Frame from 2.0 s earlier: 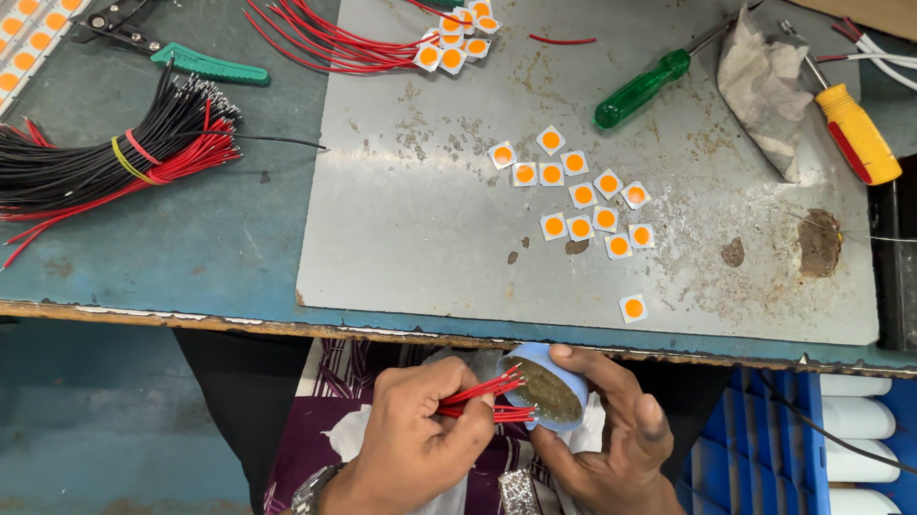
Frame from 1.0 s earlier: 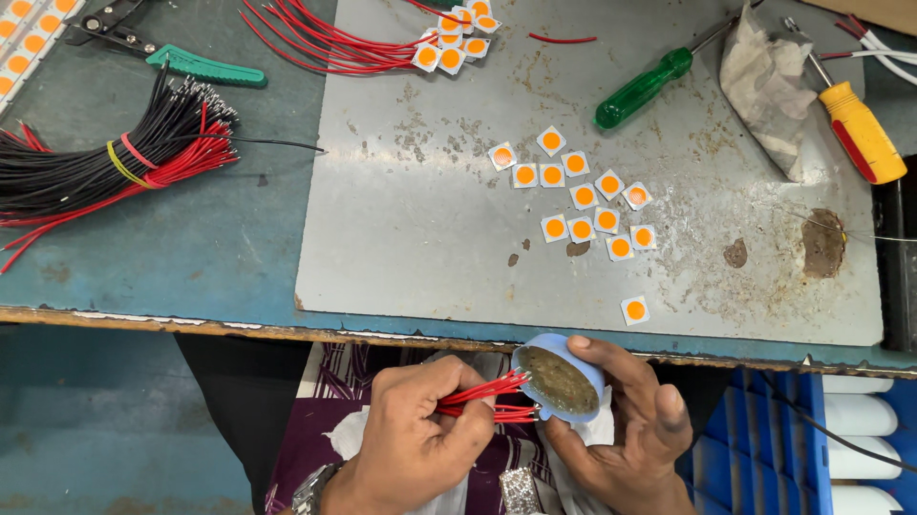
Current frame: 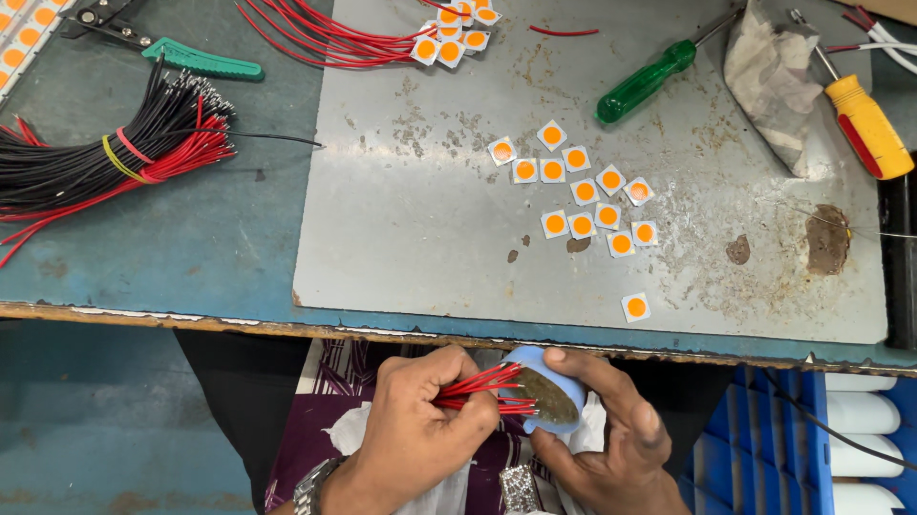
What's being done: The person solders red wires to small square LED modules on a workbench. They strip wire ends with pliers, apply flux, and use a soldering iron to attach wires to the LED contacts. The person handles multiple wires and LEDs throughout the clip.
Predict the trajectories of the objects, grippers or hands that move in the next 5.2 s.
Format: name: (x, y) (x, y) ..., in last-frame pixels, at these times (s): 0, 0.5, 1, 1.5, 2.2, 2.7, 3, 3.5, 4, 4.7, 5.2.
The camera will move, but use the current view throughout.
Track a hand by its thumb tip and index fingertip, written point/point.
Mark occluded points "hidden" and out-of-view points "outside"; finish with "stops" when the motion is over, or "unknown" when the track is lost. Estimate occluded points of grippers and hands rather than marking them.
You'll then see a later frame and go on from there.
bunch of short red wires: (477, 389) (466, 386) (467, 386) (484, 406) (485, 426) (451, 384) (453, 384) (457, 376) stops
small blue cup of flux: (543, 389) (540, 393) (565, 375) (577, 372) (588, 368) (584, 362) (580, 366) (570, 375) (565, 380) (571, 370) (573, 369)
left hand: (484, 393)/(469, 407) (480, 392)/(472, 399) (479, 392)/(470, 402) (487, 408)/(485, 372) (487, 407)/(488, 384) (479, 379)/(469, 392) (485, 380)/(470, 396) (480, 378)/(475, 390) (476, 366)/(475, 382) (480, 372)/(475, 384) (488, 382)/(477, 386)
right hand: (530, 421)/(650, 409) (531, 411)/(647, 417) (560, 403)/(692, 392) (563, 415)/(730, 345) (574, 412)/(747, 338) (570, 401)/(739, 355) (568, 403)/(735, 362) (563, 410)/(722, 387) (557, 414)/(707, 397) (563, 404)/(708, 384) (565, 404)/(719, 373)

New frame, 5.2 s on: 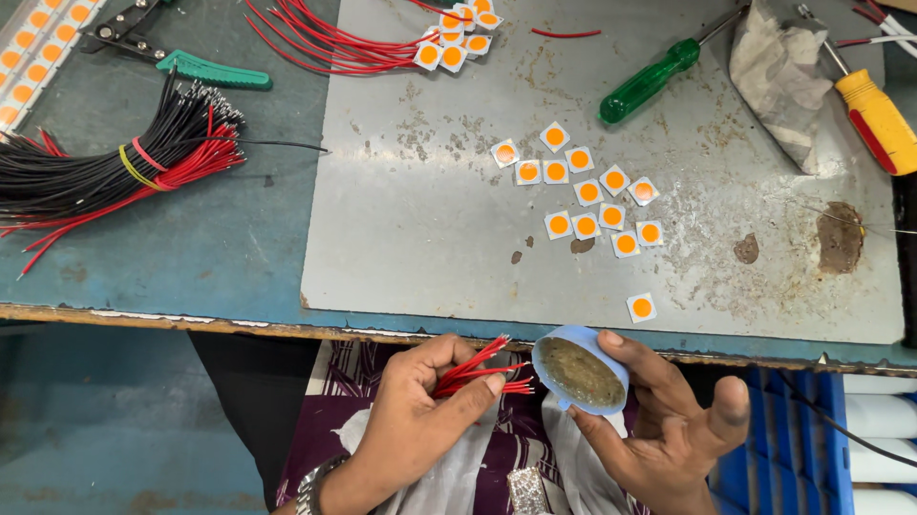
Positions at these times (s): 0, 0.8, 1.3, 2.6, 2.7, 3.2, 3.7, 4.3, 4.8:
bunch of short red wires: (458, 378) (469, 380) (468, 379) (477, 389) stops
small blue cup of flux: (580, 370) (586, 373) (586, 367) (574, 375) (574, 377) (570, 379) (567, 387) (579, 374) (578, 375)
left hand: (495, 383)/(484, 387) (497, 390)/(485, 400) (495, 390)/(482, 400) (498, 402)/(484, 405) (495, 400)/(481, 403) (495, 404)/(486, 405) (492, 393)/(479, 398) (499, 401)/(490, 402) (502, 398)/(494, 402)
right hand: (573, 406)/(729, 374) (580, 416)/(734, 323) (580, 408)/(733, 325) (569, 412)/(730, 405) (569, 409)/(722, 409) (558, 409)/(623, 363) (549, 423)/(595, 371) (567, 421)/(634, 357) (566, 421)/(630, 360)

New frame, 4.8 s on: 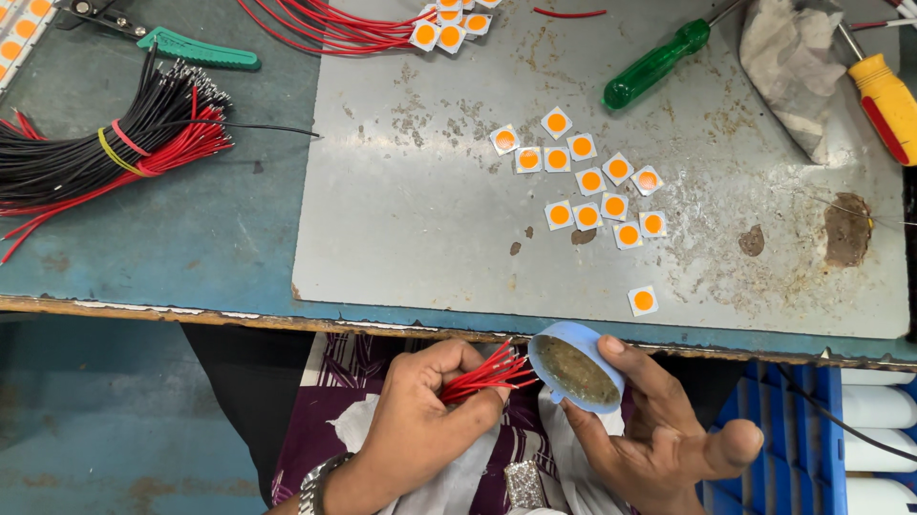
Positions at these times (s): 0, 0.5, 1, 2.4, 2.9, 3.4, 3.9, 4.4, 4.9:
bunch of short red wires: (476, 379) (477, 385) (470, 379) (476, 386) (489, 407) (481, 397) (464, 363) (469, 366) (467, 356)
small blue cup of flux: (576, 368) (559, 377) (562, 379) (580, 367) (579, 374) (595, 368) stops
left hand: (499, 391)/(491, 395) (493, 401)/(474, 397) (487, 389)/(472, 386) (489, 397)/(494, 374) (491, 402)/(495, 371) (485, 396)/(487, 367) (487, 378)/(488, 364) (486, 378)/(489, 373) (491, 363)/(485, 358)
right hand: (563, 414)/(628, 352) (546, 405)/(593, 362) (545, 409)/(590, 363) (572, 409)/(767, 370) (572, 416)/(771, 360) (585, 408)/(790, 359) (586, 400)/(790, 355) (587, 402)/(788, 360) (583, 403)/(782, 359)

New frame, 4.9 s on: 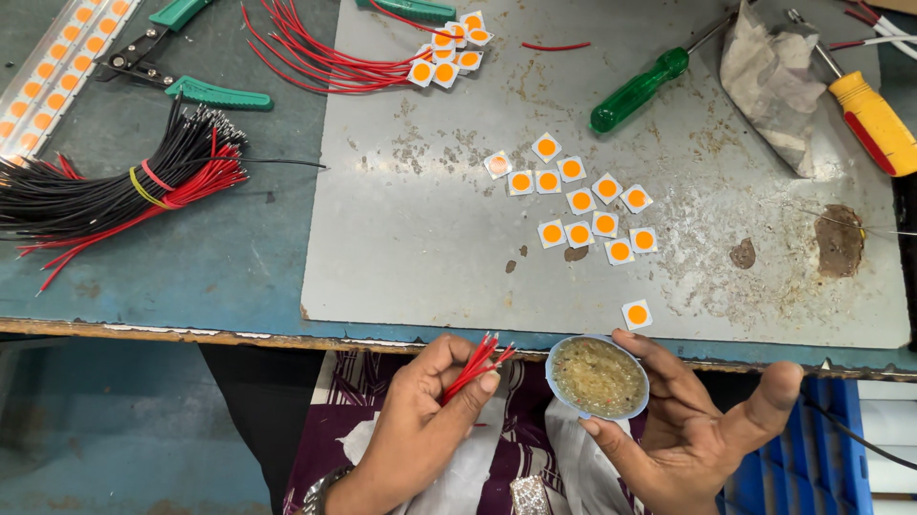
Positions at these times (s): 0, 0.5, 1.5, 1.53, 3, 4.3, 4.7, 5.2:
bunch of short red wires: (470, 372) (467, 374) (481, 397) (481, 395) (479, 394) (479, 397) (479, 394) (480, 425)
small blue cup of flux: (598, 378) (596, 377) (586, 381) (584, 381) (574, 383) (553, 404) (561, 398) (569, 390)
left hand: (494, 379)/(488, 374) (487, 385)/(487, 373) (511, 409)/(508, 404) (511, 408)/(508, 403) (502, 401)/(495, 397) (496, 396)/(488, 384) (495, 398)/(492, 383) (495, 417)/(495, 398)
right hand: (587, 417)/(782, 372) (588, 418)/(777, 373) (582, 423)/(771, 377) (581, 423)/(771, 378) (571, 424)/(745, 387) (547, 432)/(674, 402) (559, 435)/(708, 392) (580, 435)/(772, 369)

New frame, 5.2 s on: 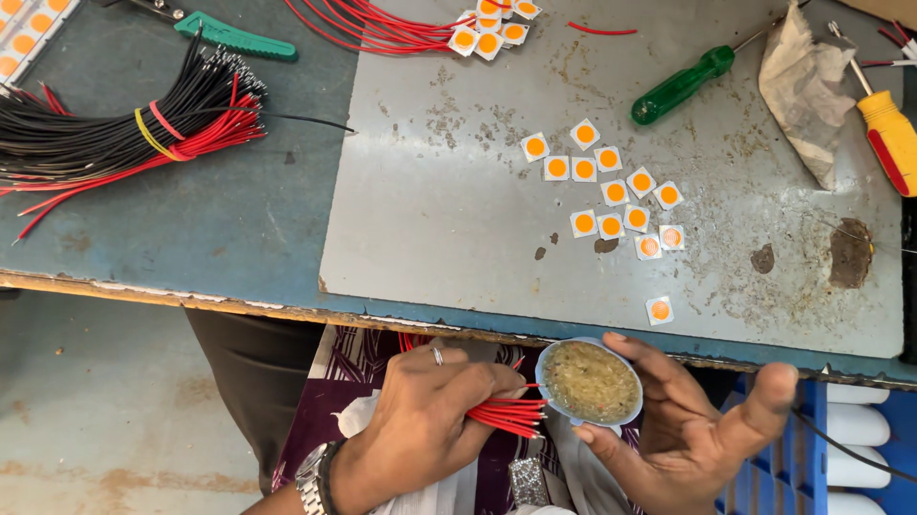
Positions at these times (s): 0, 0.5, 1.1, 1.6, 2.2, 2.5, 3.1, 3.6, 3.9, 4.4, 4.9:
bunch of short red wires: (490, 411) (489, 428) (462, 393) (462, 385) (456, 358) (109, 344) (350, 257) (374, 269) (407, 277) (421, 284) (422, 283)
small blue cup of flux: (589, 382) (598, 392) (609, 387) (601, 405) (773, 268) (774, 200) (776, 175) stops
blue-handled soldering iron: hidden hidden hidden hidden hidden hidden outside outside (763, 340) (675, 284) (832, 289)
square white LED module with orange centre: (659, 310) (659, 310) (659, 310) (659, 310) (659, 310) (659, 310) (659, 310) (659, 310) (659, 310) (585, 291) (583, 294)
left hand: (504, 403)/(508, 385) (502, 415)/(510, 396) (492, 397)/(489, 394) (486, 391)/(484, 387) (478, 366)/(472, 376) (282, 324)/(273, 317) (390, 243)/(370, 239) (434, 302)/(428, 283) (461, 324)/(463, 301) (473, 335)/(470, 310) (475, 327)/(470, 304)
right hand: (580, 425)/(780, 374) (587, 427)/(799, 387) (600, 420)/(809, 396) (586, 441)/(781, 425) (718, 295)/(845, 244) (732, 238)/outside outside outside (699, 369)/(751, 367) (597, 318)/(659, 299) (849, 362)/(879, 306)

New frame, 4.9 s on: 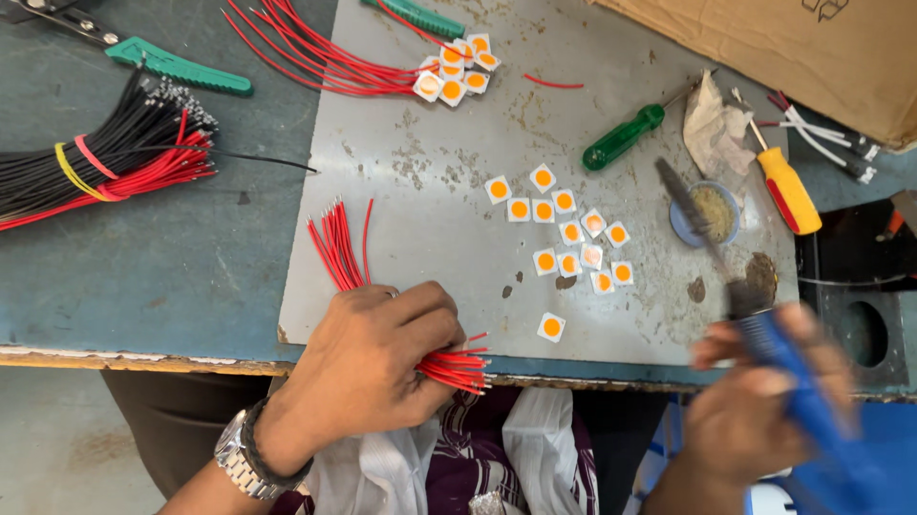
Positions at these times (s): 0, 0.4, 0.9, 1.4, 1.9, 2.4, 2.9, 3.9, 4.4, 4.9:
bunch of short red wires: (390, 326) (364, 331) (355, 330) (354, 329) (368, 335) (422, 339) (439, 336) (436, 327) (442, 334) (444, 338)
blue-handled soldering iron: (757, 318) outside outside (916, 330) outside (902, 337) (858, 396) (684, 408) (710, 402) (683, 399)
left hand: (445, 369)/(441, 346) (425, 374)/(426, 347) (416, 362)/(418, 349) (419, 366)/(415, 351) (430, 368)/(436, 344) (482, 377)/(481, 354) (493, 376)/(493, 351) (484, 376)/(492, 347) (487, 370)/(494, 353) (484, 375)/(486, 359)
right hand: (774, 381)/(791, 330) outside outside outside outside outside/(915, 336) (881, 422)/(868, 420) (695, 405)/(704, 392) (717, 410)/(725, 394) (688, 405)/(694, 389)

